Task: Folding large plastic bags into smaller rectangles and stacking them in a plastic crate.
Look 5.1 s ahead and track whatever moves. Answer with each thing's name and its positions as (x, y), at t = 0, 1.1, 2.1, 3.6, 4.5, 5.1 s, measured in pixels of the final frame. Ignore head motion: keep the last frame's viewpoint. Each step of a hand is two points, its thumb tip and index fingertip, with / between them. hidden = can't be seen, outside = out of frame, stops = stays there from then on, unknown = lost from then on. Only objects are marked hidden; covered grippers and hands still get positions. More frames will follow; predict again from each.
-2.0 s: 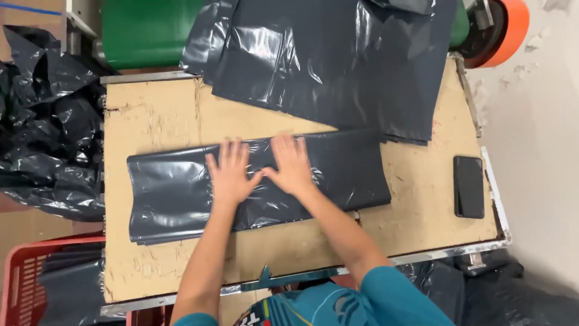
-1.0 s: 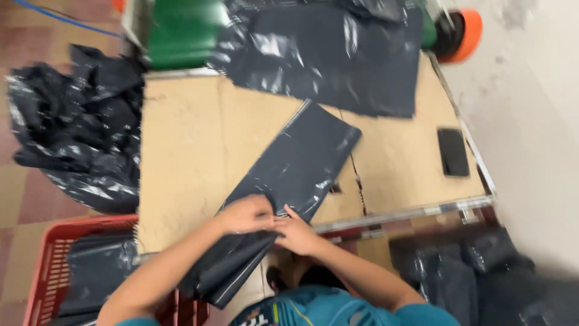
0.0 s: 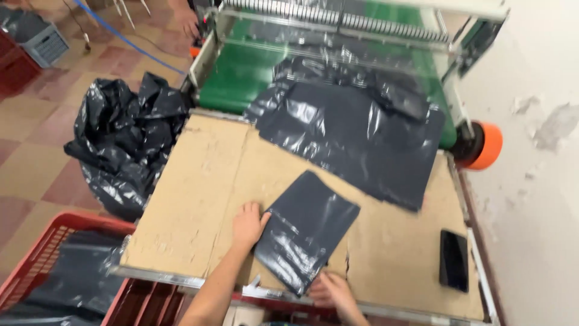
dark gray plastic bag, already folded: (306, 231) (76, 296) (82, 265) stops
large dark gray plastic bag bundle: (353, 136) (353, 136) (353, 136) (348, 112) (315, 221) (318, 222)
left hand: (270, 213)/(257, 209) outside (118, 218)/(117, 213) (285, 97)/(280, 101) (218, 243)/(212, 241) (197, 271)/(185, 264)
right hand: (321, 273)/(316, 280) (98, 311)/(97, 294) (208, 231)/(211, 220) (388, 152)/(389, 153) (404, 314)/(407, 306) (401, 253)/(421, 246)

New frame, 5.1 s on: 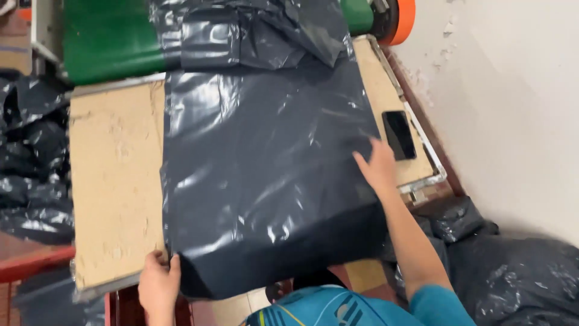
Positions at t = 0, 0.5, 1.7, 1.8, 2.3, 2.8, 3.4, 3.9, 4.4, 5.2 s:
large dark gray plastic bag bundle: (271, 158) (273, 59) (271, 124) (269, 138) (270, 174) (269, 170) (275, 165) (289, 196) (296, 207) (276, 156)
left hand: (176, 256)/(161, 256) (208, 135)/(203, 134) (178, 205)/(170, 189) (176, 213)/(170, 200) (170, 256)/(172, 249) (170, 264)/(172, 262) (179, 273)/(177, 280) (171, 266)/(170, 280) (161, 270)/(159, 287) (183, 273)/(179, 271)
right hand: (356, 153)/(371, 139) (294, 53)/(295, 45) (363, 165)/(367, 159) (365, 179)/(367, 176) (386, 212)/(386, 214) (385, 210)/(387, 207) (374, 215)/(376, 210) (379, 206)/(378, 205) (387, 221)/(389, 222) (366, 221)/(366, 211)

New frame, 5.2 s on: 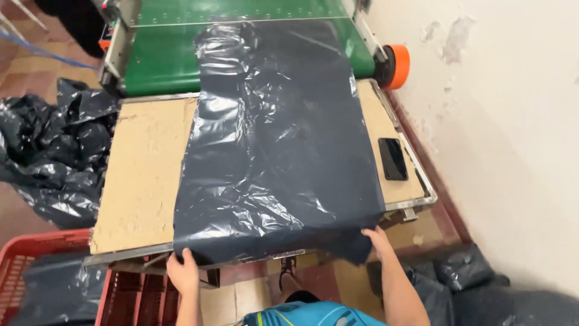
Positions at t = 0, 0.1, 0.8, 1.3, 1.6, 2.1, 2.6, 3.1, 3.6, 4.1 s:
large dark gray plastic bag bundle: (280, 140) (281, 146) (277, 175) (283, 175) (284, 170) (281, 162) (255, 193) (260, 130) (260, 132) (255, 145)
left hand: (184, 249)/(181, 250) (197, 246)/(186, 252) (198, 264)/(194, 264) (213, 240)/(203, 239) (218, 247)/(213, 250) (206, 245)/(204, 245) outside/(79, 323) (167, 184)/(161, 199) (176, 213)/(171, 217) (271, 210)/(267, 186)
right hand: (362, 230)/(363, 223) (363, 232)/(365, 228) (387, 207)/(389, 208) (395, 215)/(395, 214) (395, 220)/(397, 217) (393, 224)/(398, 218) (493, 205)/(475, 196) (363, 167)/(377, 171) (364, 172)/(373, 178) (285, 204)/(280, 186)

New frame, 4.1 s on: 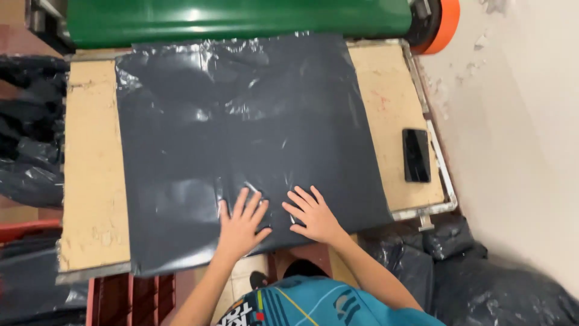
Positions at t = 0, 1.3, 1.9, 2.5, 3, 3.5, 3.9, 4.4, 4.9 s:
large dark gray plastic bag bundle: (252, 149) (244, 140) (259, 164) (253, 163) (243, 155) (246, 161) (251, 157) (243, 164) (269, 187)
left hand: (270, 230)/(266, 202) (201, 123)/(191, 102) (137, 123)/(132, 104) (156, 112)/(150, 106) (163, 215)/(169, 201) (268, 160)/(263, 136) (177, 169)/(147, 152) (182, 215)/(181, 196) (251, 165)/(255, 181)
right hand: (287, 228)/(282, 204) (352, 81)/(357, 79) (329, 101)/(324, 87) (342, 87)/(347, 82) (368, 162)/(364, 165) (251, 158)/(253, 129) (332, 123)/(354, 107) (275, 190)/(293, 175) (271, 230)/(273, 240)

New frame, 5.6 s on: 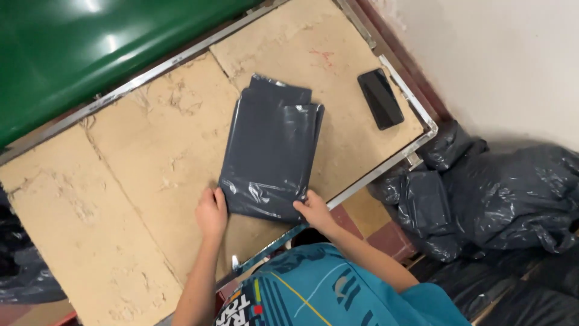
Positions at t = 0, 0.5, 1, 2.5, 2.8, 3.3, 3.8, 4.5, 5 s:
large dark gray plastic bag bundle: (270, 152) (269, 153) (268, 158) (267, 153) (268, 151) (274, 156) (198, 180) outside outside
left hand: (218, 190)/(217, 197) (255, 117)/(259, 104) (255, 115)/(256, 102) (302, 200)/(266, 166) (303, 201)/(267, 171) (262, 126)/(239, 105) (153, 261)/(141, 259) outside outside
right hand: (292, 201)/(298, 200) (299, 131)/(300, 103) (310, 133)/(300, 119) (262, 165)/(259, 121) (257, 167)/(244, 130) (302, 140)/(301, 124) (237, 174)/(238, 143) outside outside

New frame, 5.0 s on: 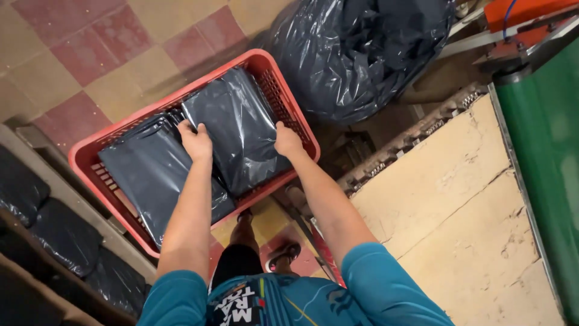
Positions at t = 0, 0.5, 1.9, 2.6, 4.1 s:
large dark gray plastic bag bundle: (235, 129) (251, 127) (304, 172) stops
left hand: (201, 123)/(191, 120) (271, 155)/(265, 116) (408, 321)/(425, 298) (439, 315)/(433, 306) (435, 251)/(426, 246)
right hand: (278, 142)/(278, 127) (323, 182)/(321, 159) outside outside (477, 320)/(487, 318)

